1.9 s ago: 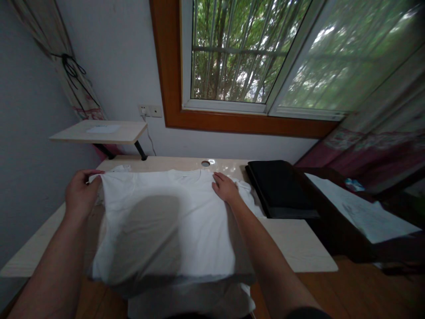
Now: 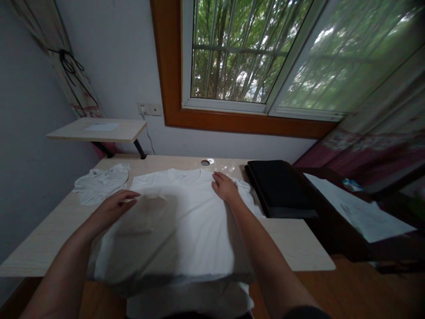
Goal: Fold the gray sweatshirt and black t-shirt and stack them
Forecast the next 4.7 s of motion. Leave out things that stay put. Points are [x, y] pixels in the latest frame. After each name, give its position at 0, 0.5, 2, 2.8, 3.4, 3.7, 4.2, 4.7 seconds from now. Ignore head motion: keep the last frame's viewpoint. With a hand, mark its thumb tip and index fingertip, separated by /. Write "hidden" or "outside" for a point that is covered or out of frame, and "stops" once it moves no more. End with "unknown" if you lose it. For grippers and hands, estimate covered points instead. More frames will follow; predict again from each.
white t-shirt: [183, 229] [184, 229] [188, 224] stops
left hand: [136, 201]/[138, 196] [144, 203]/[145, 193] [154, 178]/[158, 173] [152, 194]/[156, 191] [155, 204]/[160, 204] [152, 211]/[156, 211] [152, 214]/[160, 208] [145, 217]/[148, 218]
right hand: [214, 183]/[213, 175] [214, 183]/[213, 175] [220, 173]/[218, 169] [208, 180]/[206, 173] [178, 191]/[174, 184] [179, 189]/[177, 180] [182, 188]/[180, 180] [184, 187]/[179, 183]

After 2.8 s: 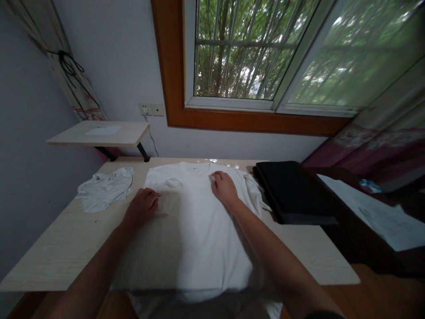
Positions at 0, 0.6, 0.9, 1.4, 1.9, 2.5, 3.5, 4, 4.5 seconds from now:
white t-shirt: [195, 227] [195, 227] [196, 227] [196, 228] [196, 228] [196, 228] [195, 229] [193, 231] [189, 242]
left hand: [157, 200]/[161, 196] [160, 210]/[165, 209] [157, 218]/[161, 218] [158, 222]/[166, 215] [151, 224]/[153, 226] [153, 216]/[158, 204] [144, 213]/[146, 210] [143, 216]/[143, 219] [130, 228]/[126, 233]
right hand: [215, 183]/[212, 176] [184, 196]/[180, 188] [185, 194]/[183, 184] [188, 192]/[185, 184] [190, 191]/[185, 187] [191, 190]/[187, 190] [191, 195]/[188, 190] [228, 191]/[226, 185] [221, 206]/[219, 197]

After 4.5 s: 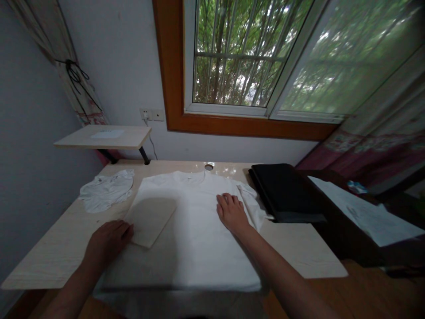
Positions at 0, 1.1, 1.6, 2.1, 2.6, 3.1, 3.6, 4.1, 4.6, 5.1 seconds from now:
left hand: [132, 228]/[127, 233] [150, 180]/[148, 176] [141, 181]/[145, 177] [171, 187]/[173, 187] [175, 187]/[173, 179] [176, 182]/[173, 174] [175, 182]/[173, 173] [167, 184]/[167, 176] [163, 185]/[163, 177] unknown
right hand: [220, 206]/[217, 197] [224, 201]/[219, 197] [225, 201]/[220, 199] [233, 195]/[229, 190] [217, 187]/[216, 180] [216, 184]/[216, 177] [231, 191]/[229, 186] [250, 193]/[245, 185] [251, 195]/[251, 190] [246, 196]/[251, 195]

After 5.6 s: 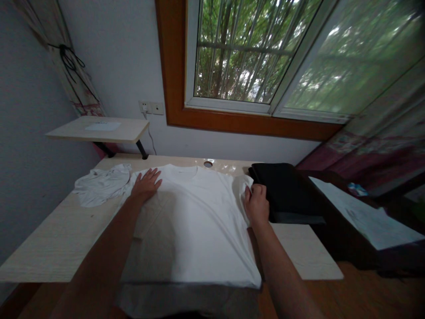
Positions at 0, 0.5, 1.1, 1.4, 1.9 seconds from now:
right hand: [247, 189]/[250, 188] [249, 193]/[252, 187] [243, 192]/[251, 181] [246, 198]/[254, 189] [263, 194]/[275, 181]

